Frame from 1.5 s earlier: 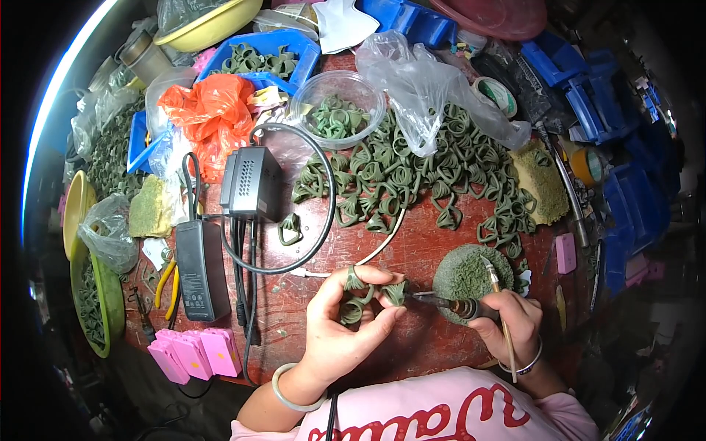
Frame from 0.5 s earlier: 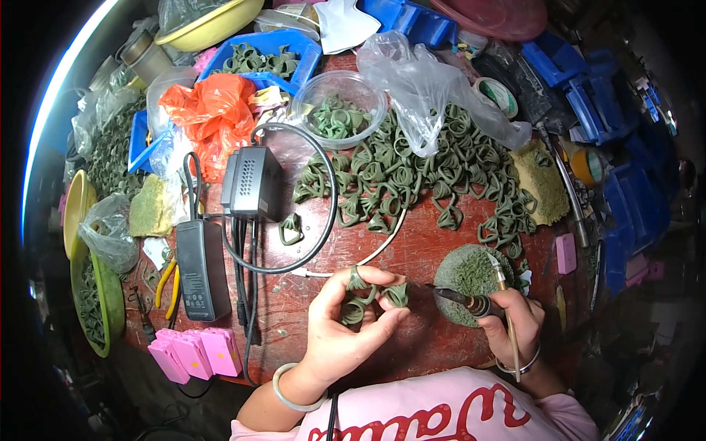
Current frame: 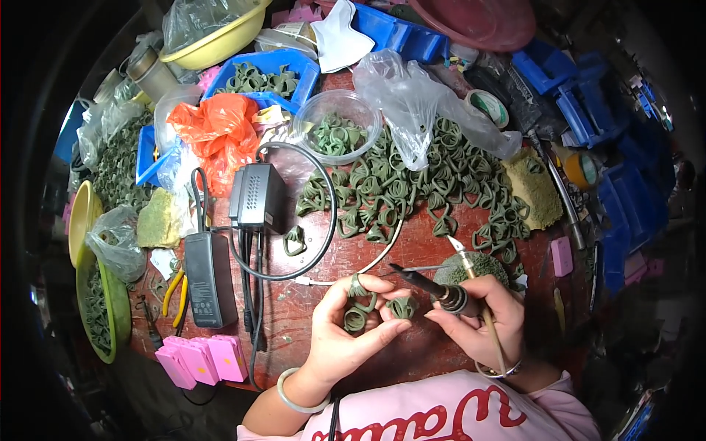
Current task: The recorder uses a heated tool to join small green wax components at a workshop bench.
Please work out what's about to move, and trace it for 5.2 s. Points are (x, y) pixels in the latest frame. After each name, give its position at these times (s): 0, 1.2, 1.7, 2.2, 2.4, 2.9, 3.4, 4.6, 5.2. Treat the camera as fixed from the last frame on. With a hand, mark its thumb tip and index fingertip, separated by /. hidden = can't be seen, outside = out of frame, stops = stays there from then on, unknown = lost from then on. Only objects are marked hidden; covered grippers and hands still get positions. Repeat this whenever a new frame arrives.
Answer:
black soldering iron: (446, 295) (439, 301) (452, 309) (452, 308) (455, 309) (454, 295) (453, 289) (472, 285) (470, 281)
thin craft knife: (483, 304) (481, 307) (495, 317) (495, 316) (496, 316) (489, 309) (488, 306) (505, 309) (503, 302)
bunch of green wax rings: (357, 306) (355, 315) (354, 313) (354, 313) (354, 313) (352, 303) (350, 295) (356, 300) (353, 292)
green wax ring: (402, 308) (391, 300) (390, 296) (391, 296) (391, 296) (392, 305) (380, 299) (424, 262) (429, 258)
left hand: (401, 325)/(383, 285) (399, 322)/(389, 314) (395, 317)/(385, 312) (395, 318)/(385, 313) (394, 318)/(384, 313) (376, 301)/(378, 302) (359, 282)/(374, 289) (386, 301)/(388, 288) (422, 279)/(430, 261)
right hand: (433, 314)/(455, 296) (436, 314)/(457, 296) (453, 326)/(477, 305) (453, 326)/(477, 306) (453, 327)/(478, 305) (446, 315)/(467, 296) (451, 311)/(468, 293) (466, 305)/(486, 292) (467, 301)/(485, 288)

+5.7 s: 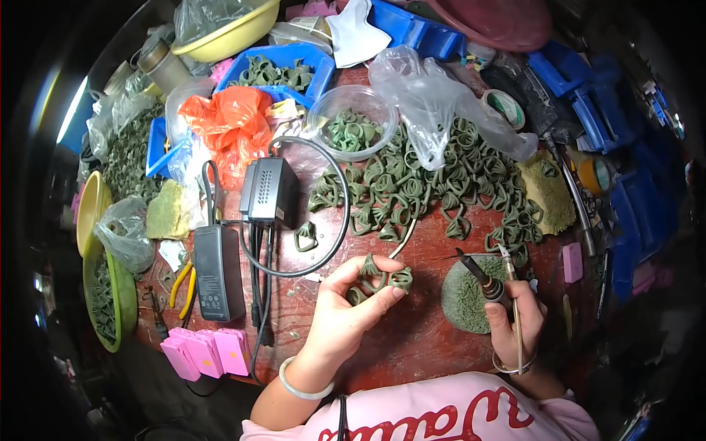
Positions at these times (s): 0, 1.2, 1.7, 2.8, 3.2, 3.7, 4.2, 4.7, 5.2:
black soldering iron: (489, 286) (464, 303) (467, 302) (463, 304) (470, 301) (482, 291) (449, 224) (481, 267) (472, 291)
thin craft knife: (515, 308) (505, 317) (505, 316) (504, 317) (506, 315) (516, 310) (492, 231) (510, 301) (509, 299)
bunch of green wax rings: (363, 282) (368, 287) (368, 285) (367, 285) (366, 284) (371, 281) (377, 298) (384, 300) (380, 304)
green wax ring: (399, 279) (406, 284) (405, 282) (404, 284) (402, 284) (404, 289) (404, 315) (414, 326) (412, 320)
green wax ring: (458, 227) (458, 227) (458, 227) (458, 227) (458, 227) (458, 227) (451, 255) (441, 293) (424, 299)
left hand: (401, 291)/(397, 265) (403, 296)/(401, 269) (402, 295)/(401, 268) (401, 296)/(399, 270) (402, 294)/(396, 268) (398, 289)/(401, 274) (408, 315)/(407, 305) (425, 322)/(424, 279) (420, 320)/(419, 292)
right hand: (480, 304)/(497, 291) (463, 320)/(486, 304) (465, 320)/(487, 303) (462, 321)/(485, 304) (467, 320)/(489, 301) (475, 306)/(497, 295) (467, 236)/(473, 224) (446, 307)/(467, 294) (463, 308)/(481, 295)

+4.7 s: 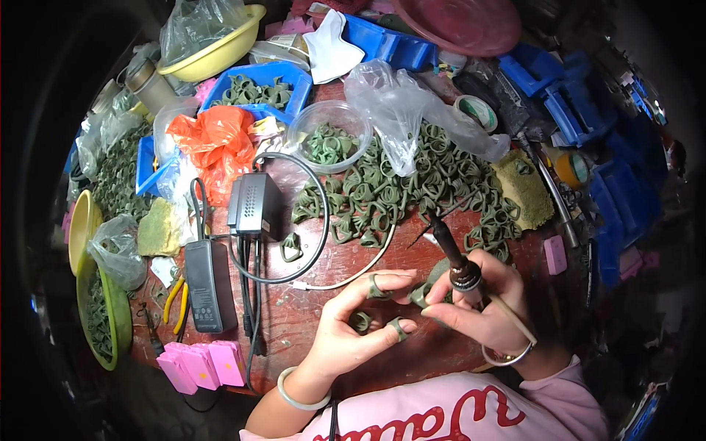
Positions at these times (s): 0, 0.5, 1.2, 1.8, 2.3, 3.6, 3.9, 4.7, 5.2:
black soldering iron: (459, 266) (453, 291) (458, 304) (457, 303) hidden (459, 309) (457, 309) (473, 303) (495, 286)
thin craft knife: (491, 297) (491, 295) (498, 309) (497, 310) hidden (500, 315) (499, 315) (509, 312) (532, 308)
green wax ring: (398, 329) (397, 323) (388, 314) stops
green wax ring: (422, 294) (406, 302) (395, 291) stops
left hand: (410, 324)/(405, 283) (405, 322)/(401, 295) (394, 308)/(390, 288) (394, 309)/(389, 288) (394, 309)/(389, 288) (400, 309)/(390, 289) stops
right hand: (429, 308)/(448, 294) (446, 308)/(462, 294) (463, 318)/(480, 299) (459, 317)/(478, 299) unknown

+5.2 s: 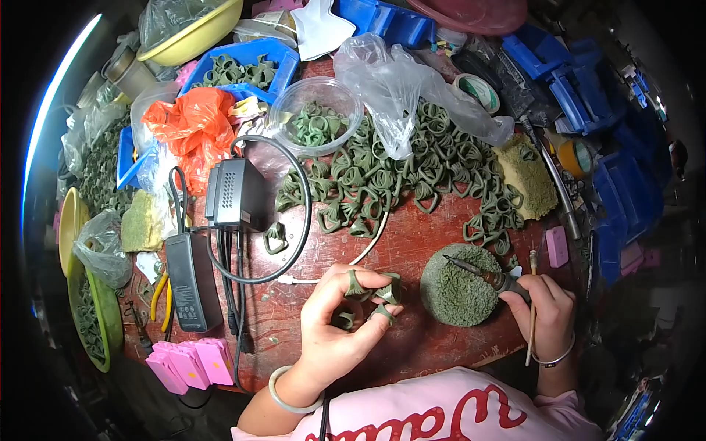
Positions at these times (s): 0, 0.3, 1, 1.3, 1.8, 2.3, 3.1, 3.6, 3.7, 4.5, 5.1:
black soldering iron: (494, 279) (494, 279) (460, 306) (457, 305) (455, 304) (455, 303) (457, 304) (468, 300) (470, 298) (462, 295) (446, 299)
thin craft knife: (533, 304) (534, 305) (501, 315) (498, 314) (498, 314) (499, 314) (499, 313) (504, 312) (506, 312) (500, 311) (491, 313)
bunch of green wax rings: (350, 303) (350, 303) (351, 301) (352, 302) (353, 303) (354, 304) (353, 305) (347, 297) (346, 295) (358, 281) (364, 285)
green wax ring: (383, 314) (383, 314) (384, 312) (384, 313) (385, 314) (385, 315) (384, 315) (380, 315) (377, 314) (366, 309) (364, 311)
left hand: (393, 311)/(382, 284) (391, 311)/(383, 285) (389, 308)/(383, 283) (389, 309)/(385, 284) (390, 309)/(388, 285) (390, 310)/(388, 286) (393, 310)/(387, 287) (386, 311)/(380, 277) (384, 308)/(376, 271) (362, 284)/(382, 278) (359, 281)/(385, 289)
right hand: (502, 295)/(522, 285) (504, 295)/(522, 287) (464, 320)/(483, 305) (461, 320)/(481, 304) (458, 322)/(480, 303) (459, 320)/(480, 302) (462, 320)/(482, 303) (469, 316)/(483, 300) (470, 315)/(483, 300) (458, 314)/(480, 294) (446, 316)/(472, 295)

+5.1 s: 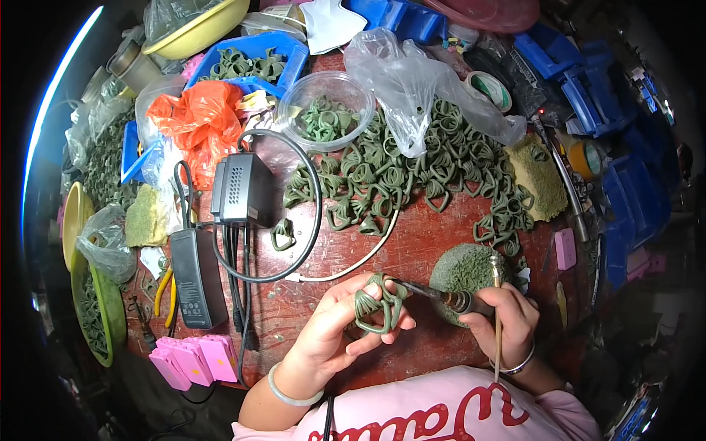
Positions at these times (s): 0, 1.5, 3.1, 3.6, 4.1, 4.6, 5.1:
black soldering iron: (455, 300) (452, 300) (452, 300) (452, 300) (451, 300) (462, 299) (502, 284)
thin craft knife: (499, 315) (497, 315) (497, 316) (497, 316) (496, 315) (504, 314) (539, 310)
bunch of green wax rings: (373, 284) (371, 284) (372, 285) (371, 285) (371, 285) (371, 282) (369, 299)
green wax ring: (372, 311) (369, 310) (370, 310) (370, 310) (370, 311) (374, 310) (397, 320)
right hand: (454, 317)/(480, 297) (451, 319)/(479, 297) (452, 319)/(478, 298) (452, 319)/(478, 298) (451, 319)/(478, 298) (462, 317)/(487, 295) (508, 302)/(528, 290)

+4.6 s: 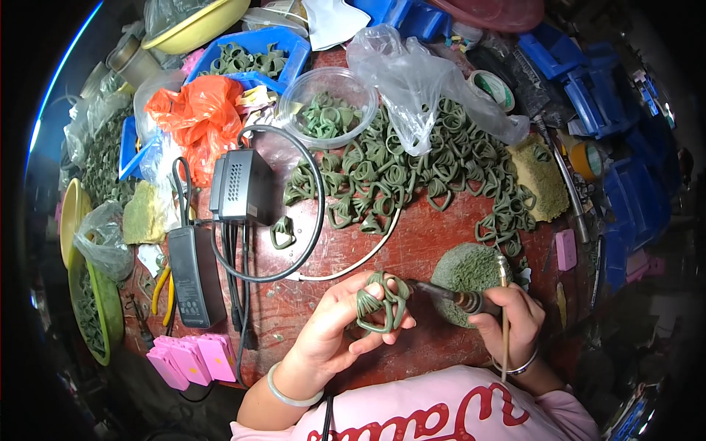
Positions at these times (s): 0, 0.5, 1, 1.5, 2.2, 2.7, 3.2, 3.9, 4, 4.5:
black soldering iron: (463, 299) (503, 284) (502, 286) (504, 286) (474, 304) (457, 300) (455, 300) (462, 298) stops
thin craft knife: (505, 314) (540, 310) (540, 312) (543, 312) (509, 316) (502, 315) (501, 315) (505, 315) stops
bunch of green wax rings: (372, 282) (369, 299) (364, 298) (365, 297) (373, 281) (370, 295) (370, 296) (368, 295) (375, 281) (355, 295)
green wax ring: (374, 310) (398, 320) (394, 317) (394, 316) (378, 313) (372, 308) (371, 309) (370, 311) (378, 311) (386, 313)
left hand: (368, 282)/(395, 290) (398, 314)/(401, 282) (392, 311)/(395, 279) (394, 311)/(395, 278) (382, 291)/(394, 281) (369, 279)/(395, 294) (367, 282)/(399, 294) (365, 285)/(398, 292) (374, 286)/(400, 284) (388, 305)/(382, 272)
right hand: (463, 317)/(488, 295) (508, 302)/(529, 290) (509, 303)/(530, 291) (510, 303)/(530, 290) (471, 319)/(492, 297) (460, 317)/(486, 299) (458, 317)/(482, 300) (462, 316)/(487, 297) (466, 315)/(488, 295) (468, 315)/(490, 297)

